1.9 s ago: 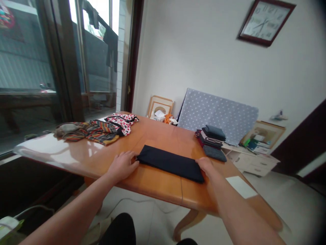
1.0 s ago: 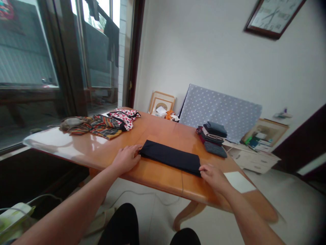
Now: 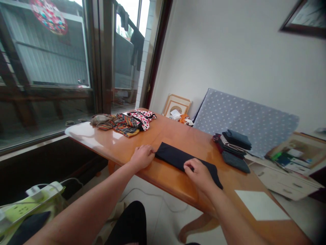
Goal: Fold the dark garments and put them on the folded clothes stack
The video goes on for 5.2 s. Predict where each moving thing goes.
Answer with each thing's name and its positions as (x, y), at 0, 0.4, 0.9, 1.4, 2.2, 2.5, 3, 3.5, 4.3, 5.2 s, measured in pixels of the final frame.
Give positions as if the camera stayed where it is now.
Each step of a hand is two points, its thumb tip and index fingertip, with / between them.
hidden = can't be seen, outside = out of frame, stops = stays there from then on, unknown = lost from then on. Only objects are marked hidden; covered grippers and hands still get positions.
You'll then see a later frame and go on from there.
dark navy garment: (184, 159) (189, 164) stops
right hand: (187, 168)/(185, 168) (167, 160)/(166, 160) (166, 160)/(164, 158) (169, 158)/(167, 157) (168, 161)/(166, 158) (162, 156)/(162, 153) (162, 157)/(163, 153) (167, 158)/(164, 152) (164, 157)/(161, 152) (161, 149)/(162, 145)

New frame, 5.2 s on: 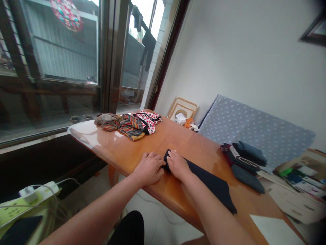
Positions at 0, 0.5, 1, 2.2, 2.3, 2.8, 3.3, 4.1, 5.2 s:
dark navy garment: (200, 176) (199, 174) (194, 173) stops
left hand: (162, 170)/(167, 168) (162, 170)/(167, 167) (166, 153)/(168, 153) (182, 165)/(180, 153) (182, 166)/(180, 153) (184, 170)/(180, 153) (185, 172)/(180, 153) (228, 184)/(223, 174) (239, 201)/(232, 184)
right hand: (169, 158)/(169, 152) (169, 156)/(170, 151) (204, 169)/(200, 166) (211, 177)/(215, 172) unknown

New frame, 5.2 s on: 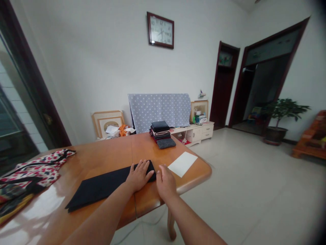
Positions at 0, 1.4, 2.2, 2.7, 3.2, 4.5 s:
left hand: (153, 173)/(150, 163) (105, 211)/(103, 200) (107, 209)/(104, 197) (108, 209)/(105, 196) (108, 208)/(104, 195) (106, 210)/(104, 198)
right hand: (160, 172)/(159, 166) (160, 178)/(161, 172) (159, 177)/(159, 172) stops

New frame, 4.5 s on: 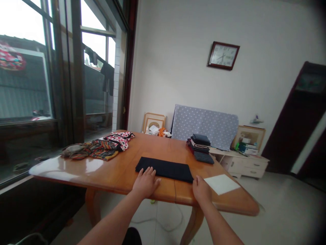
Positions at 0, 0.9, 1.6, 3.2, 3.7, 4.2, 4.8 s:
dark navy garment: (165, 169) (165, 169) (165, 169) hidden (169, 165) (161, 160) (157, 159)
left hand: (160, 180)/(156, 172) (160, 180)/(156, 172) (160, 179)/(157, 171) (160, 180)/(157, 171) (170, 168)/(170, 166) (179, 175)/(177, 165) (178, 175)/(177, 164)
right hand: (197, 180)/(196, 177) (197, 181)/(196, 179) (190, 171)/(193, 175) unknown

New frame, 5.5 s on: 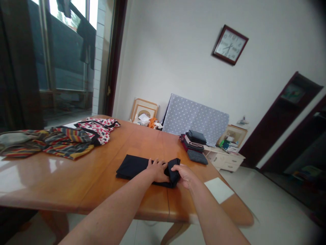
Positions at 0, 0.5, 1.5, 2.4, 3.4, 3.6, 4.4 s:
dark navy garment: (146, 167) (152, 172) (148, 172) (149, 171) (149, 167) (153, 168) (152, 174)
left hand: (172, 182)/(169, 165) (150, 175)/(151, 162) (149, 177)/(150, 167) (154, 179)/(158, 175) (153, 177)/(156, 174) (152, 170)/(155, 168) (160, 161)/(156, 162)
right hand: (173, 170)/(172, 166) (165, 170)/(167, 167) (166, 166)/(165, 163) unknown

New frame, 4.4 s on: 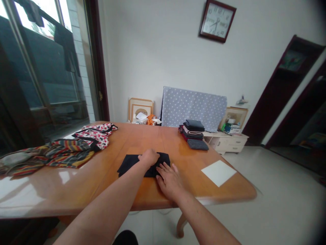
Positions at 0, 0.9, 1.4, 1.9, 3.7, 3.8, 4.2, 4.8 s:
dark navy garment: (152, 168) (152, 160) (151, 162) (154, 166) (143, 170) (143, 170) (146, 169) (151, 165)
left hand: (159, 155)/(156, 157) (157, 165)/(159, 161) (155, 167)/(158, 161) (149, 163)/(152, 159) (137, 178)/(139, 178) (137, 178)/(138, 178) (135, 174)/(138, 177) (142, 161)/(139, 171)
right hand: (159, 176)/(156, 168) (166, 170)/(163, 165) (162, 160)/(164, 163) (166, 163)/(168, 163) (144, 164)/(148, 161) (144, 165)/(148, 161) (150, 158)/(149, 162) (162, 166)/(162, 172)

